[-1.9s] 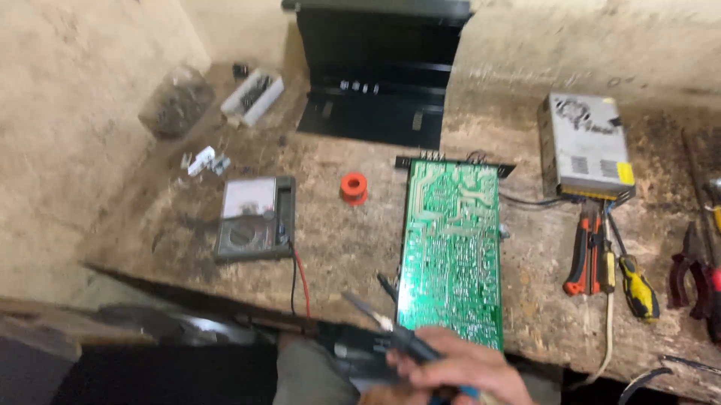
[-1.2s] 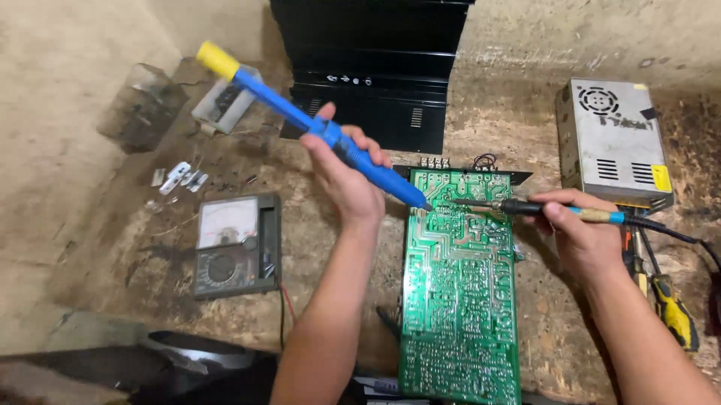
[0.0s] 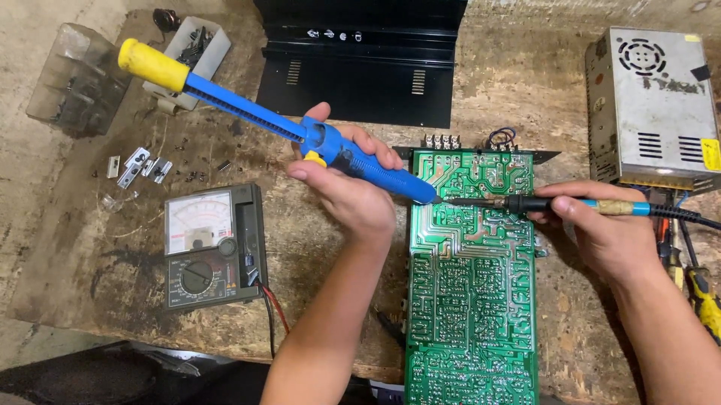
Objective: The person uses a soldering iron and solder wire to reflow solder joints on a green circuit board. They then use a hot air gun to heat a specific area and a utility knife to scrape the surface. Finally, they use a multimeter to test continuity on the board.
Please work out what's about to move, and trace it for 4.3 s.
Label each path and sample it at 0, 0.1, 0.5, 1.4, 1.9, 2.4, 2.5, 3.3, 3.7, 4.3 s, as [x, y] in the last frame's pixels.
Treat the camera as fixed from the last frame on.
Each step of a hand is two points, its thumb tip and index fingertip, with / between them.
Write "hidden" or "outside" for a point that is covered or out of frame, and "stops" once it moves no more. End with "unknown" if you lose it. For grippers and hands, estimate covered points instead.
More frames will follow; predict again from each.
soldering iron with blue handle: [546, 205] [546, 205] [548, 205] [600, 252] [679, 220] [549, 218] [545, 218] [543, 217] [544, 218] [567, 221]
blue desoldering pump with yellow cap: [315, 139] [319, 141] [335, 147] [478, 341] [455, 238] [302, 110] [303, 111] [332, 117] [356, 121] [298, 110]
left hand: [289, 173]/[328, 107] [295, 176]/[333, 108] [324, 171]/[348, 127] [469, 356]/[470, 329] [462, 308]/[443, 227] [275, 144]/[320, 72] [278, 145]/[323, 73] [312, 146]/[348, 83] [347, 155]/[370, 92] [268, 132]/[332, 82]
right hand: [551, 202]/[544, 193] [552, 201]/[545, 193] [552, 203]/[545, 195] [673, 302]/[592, 266] [677, 231]/[649, 186] [562, 212]/[548, 201] [559, 212]/[546, 201] [556, 211]/[545, 202] [557, 212]/[545, 203] [590, 215]/[576, 202]

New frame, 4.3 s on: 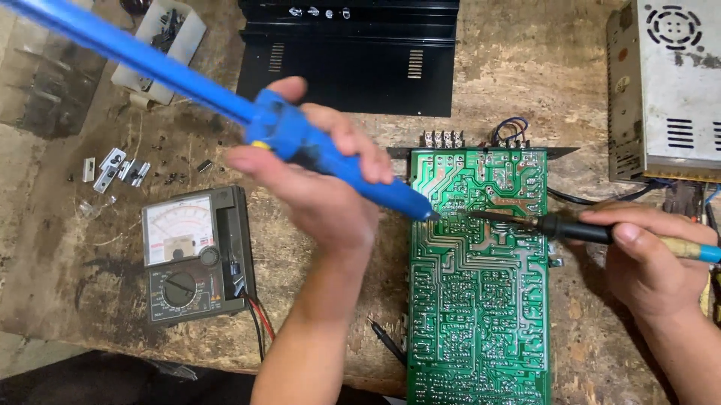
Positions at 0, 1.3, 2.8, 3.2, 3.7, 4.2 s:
soldering iron with blue handle: [591, 233] outside [576, 218] stops
blue desoldering pump with yellow cap: [274, 126] [262, 239] [266, 212] stops
orange and black utility knife: [683, 200] [683, 200] [367, 210] stops
left hand: [234, 160]/[313, 90] [290, 256]/[218, 219] [412, 244]/[419, 222] [412, 244]/[420, 225] [412, 245]/[422, 220] [408, 241]/[421, 215]
right hand: [618, 228]/[602, 211] [704, 382]/outside [587, 209]/[570, 203] [581, 211]/[564, 208] [577, 211]/[565, 209] [583, 212]/[568, 207]

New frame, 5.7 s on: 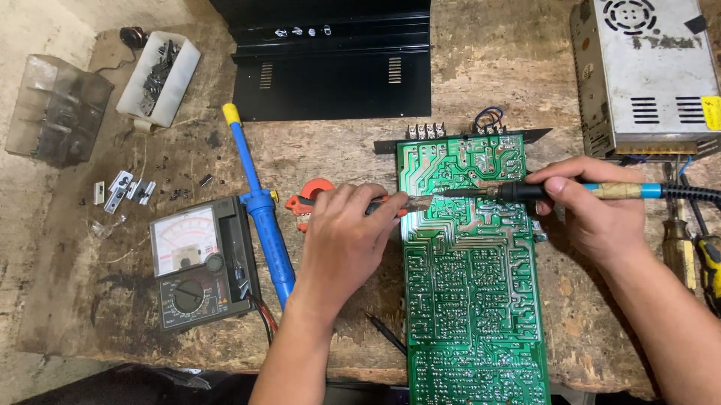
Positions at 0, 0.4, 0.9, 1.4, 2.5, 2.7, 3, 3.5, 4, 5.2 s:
left hand: [393, 218]/[403, 196] [386, 209]/[393, 185] [383, 204]/[384, 179] stops

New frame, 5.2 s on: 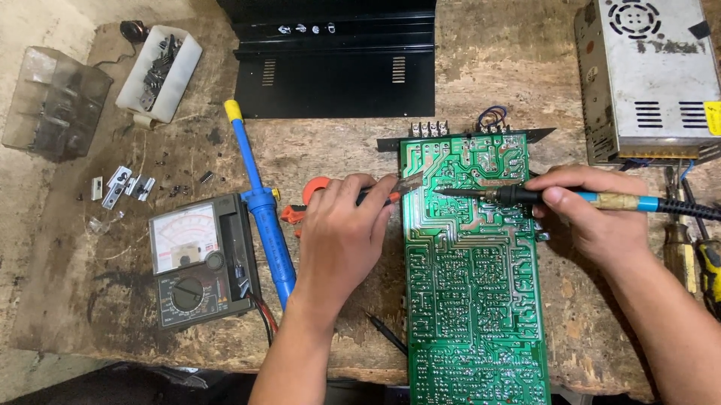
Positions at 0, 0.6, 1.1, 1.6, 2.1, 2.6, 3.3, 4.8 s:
soldering iron with blue handle: [543, 197] [550, 197] [548, 198] [546, 198] [546, 196] [549, 197] [548, 198] [545, 212]
left hand: [389, 206]/[390, 178] [390, 205]/[391, 178] [390, 205]/[391, 178] [390, 205]/[391, 177] [389, 205]/[390, 177] [388, 205]/[389, 178] [389, 206]/[392, 177] [367, 184]/[357, 159]
right hand: [542, 189]/[533, 186] [553, 189]/[544, 183] [549, 189]/[541, 184] [546, 190]/[538, 186] [546, 188]/[539, 183] [549, 188]/[543, 184] [549, 189]/[542, 185] [539, 224]/[526, 202]

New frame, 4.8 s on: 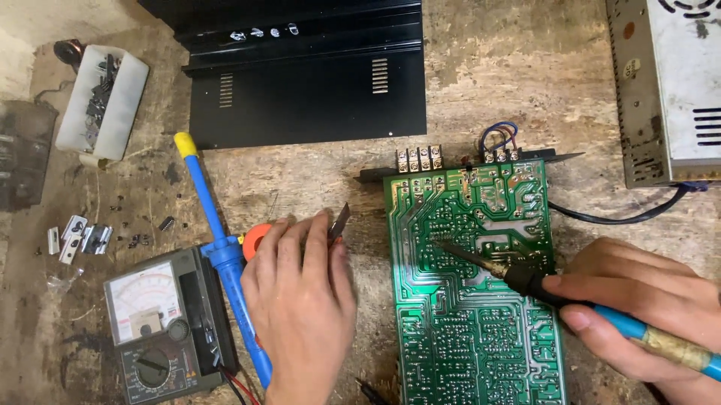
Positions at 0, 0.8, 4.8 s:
orange and black utility knife: [310, 264] [310, 306] [310, 306]
analog multimeter: [169, 326] [169, 326] [185, 345]
left hand: [338, 248]/[325, 216] [399, 271]/[388, 274] outside

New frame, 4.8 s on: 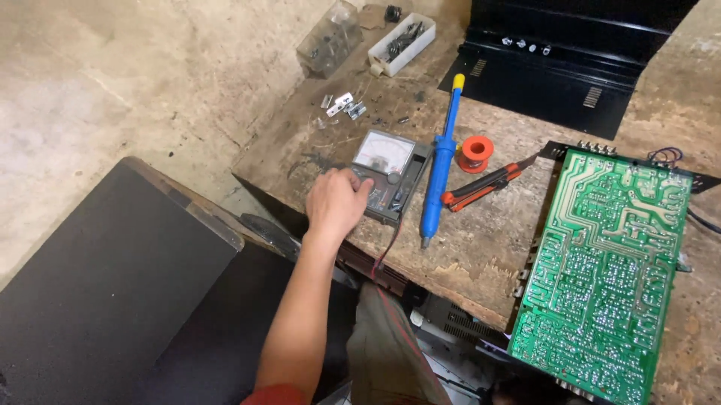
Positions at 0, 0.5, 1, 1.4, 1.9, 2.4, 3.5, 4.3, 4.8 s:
red multimeter probe: hidden hidden hidden [515, 155] [559, 178] [560, 178] [562, 179] stops
black multimeter probe: hidden hidden hidden [680, 202] [645, 200] [637, 200] stops
left hand: [370, 185]/[355, 195] [369, 188]/[360, 194] outside/[665, 392] [524, 146]/[548, 136] [593, 180]/[597, 172] [587, 181]/[589, 177] [586, 182]/[589, 178] [589, 187]/[588, 179] [590, 187]/[590, 179]

